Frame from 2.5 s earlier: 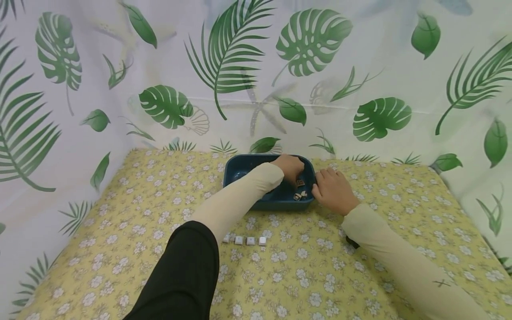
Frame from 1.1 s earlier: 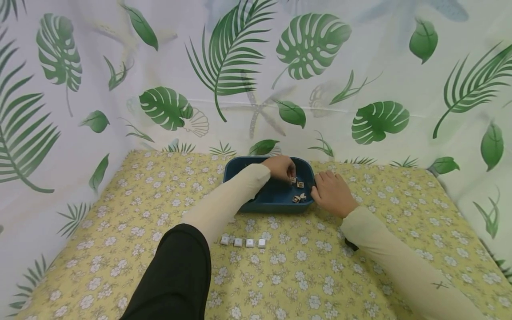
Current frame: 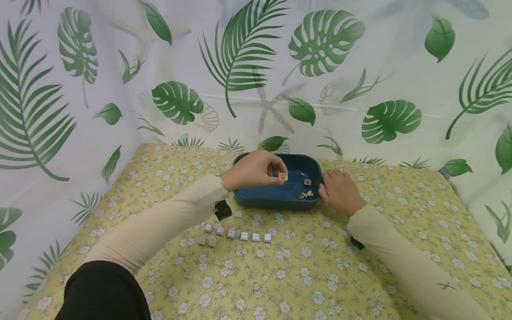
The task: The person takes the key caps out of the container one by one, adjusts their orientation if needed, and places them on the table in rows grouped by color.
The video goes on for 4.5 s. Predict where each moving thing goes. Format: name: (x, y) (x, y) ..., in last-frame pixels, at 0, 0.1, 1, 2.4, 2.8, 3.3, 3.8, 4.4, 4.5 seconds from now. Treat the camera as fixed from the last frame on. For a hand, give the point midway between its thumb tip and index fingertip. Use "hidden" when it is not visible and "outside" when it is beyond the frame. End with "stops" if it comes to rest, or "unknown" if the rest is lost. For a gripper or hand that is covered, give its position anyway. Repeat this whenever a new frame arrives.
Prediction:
beige key cap: (283, 176) (279, 179) (261, 198) (259, 206) (247, 209) (233, 228) (225, 243) stops
left hand: (291, 179) (288, 181) (272, 198) (272, 208) (260, 209) (247, 224) (239, 237) stops

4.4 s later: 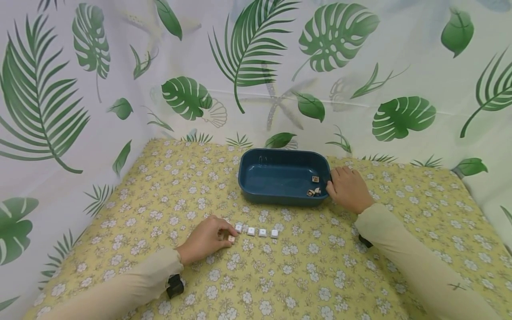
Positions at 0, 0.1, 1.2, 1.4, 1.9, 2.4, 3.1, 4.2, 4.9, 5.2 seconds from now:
beige key cap: (315, 179) (315, 179) (315, 179) (315, 179) (315, 179) (315, 179) (315, 178) (302, 161) (274, 196) (268, 198)
left hand: (246, 235) (246, 235) (271, 184) (287, 167) (314, 164) (321, 177) (320, 177) (310, 165) (283, 195) (277, 198)

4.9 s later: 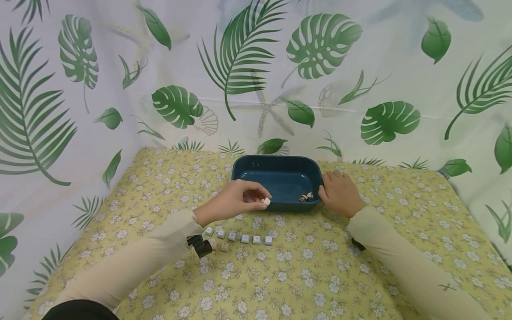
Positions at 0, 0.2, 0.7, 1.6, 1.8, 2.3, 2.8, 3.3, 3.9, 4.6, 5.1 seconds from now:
beige key cap: (266, 202) (260, 204) (250, 215) (236, 228) (233, 235) (235, 245) stops
left hand: (275, 200) (269, 203) (262, 214) (248, 226) (246, 232) (248, 241) (245, 241) (246, 241) (262, 199) (306, 182) (309, 194)

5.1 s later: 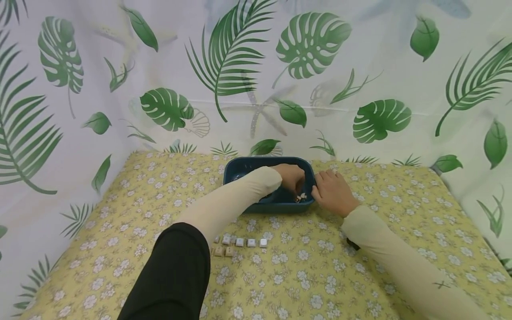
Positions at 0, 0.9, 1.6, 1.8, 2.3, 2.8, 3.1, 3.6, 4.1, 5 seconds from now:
beige key cap: (298, 198) (294, 192) (281, 177) (277, 177) (268, 192) (260, 212) (258, 216) (251, 222) (240, 241) (239, 249)
left hand: (303, 194) (298, 190) (291, 177) (286, 177) (277, 194) (271, 211) (268, 218) (263, 223) (253, 237) (251, 244)

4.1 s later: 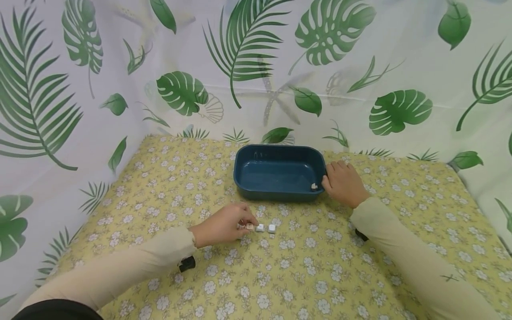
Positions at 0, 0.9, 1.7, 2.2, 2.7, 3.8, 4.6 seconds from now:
beige key cap: (314, 186) (314, 186) (314, 186) (314, 186) (314, 186) hidden (297, 164)
left hand: (263, 224) (261, 231) (261, 218) (285, 177) (316, 178) (316, 186) (306, 170)

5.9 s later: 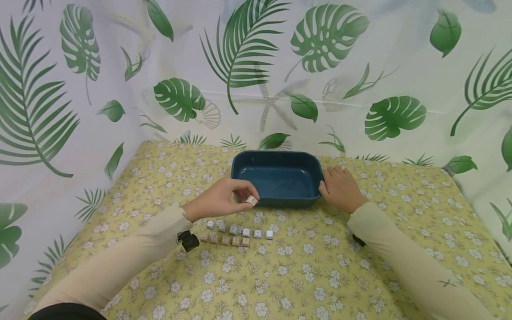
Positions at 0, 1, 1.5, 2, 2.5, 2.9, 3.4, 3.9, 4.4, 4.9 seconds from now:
beige key cap: (251, 201) (243, 221) (241, 205) (256, 234) (256, 242) stops
left hand: (264, 201) (257, 221) (253, 206) (266, 231) (265, 238) (264, 235) (260, 205) (279, 180) (307, 193) (281, 192)

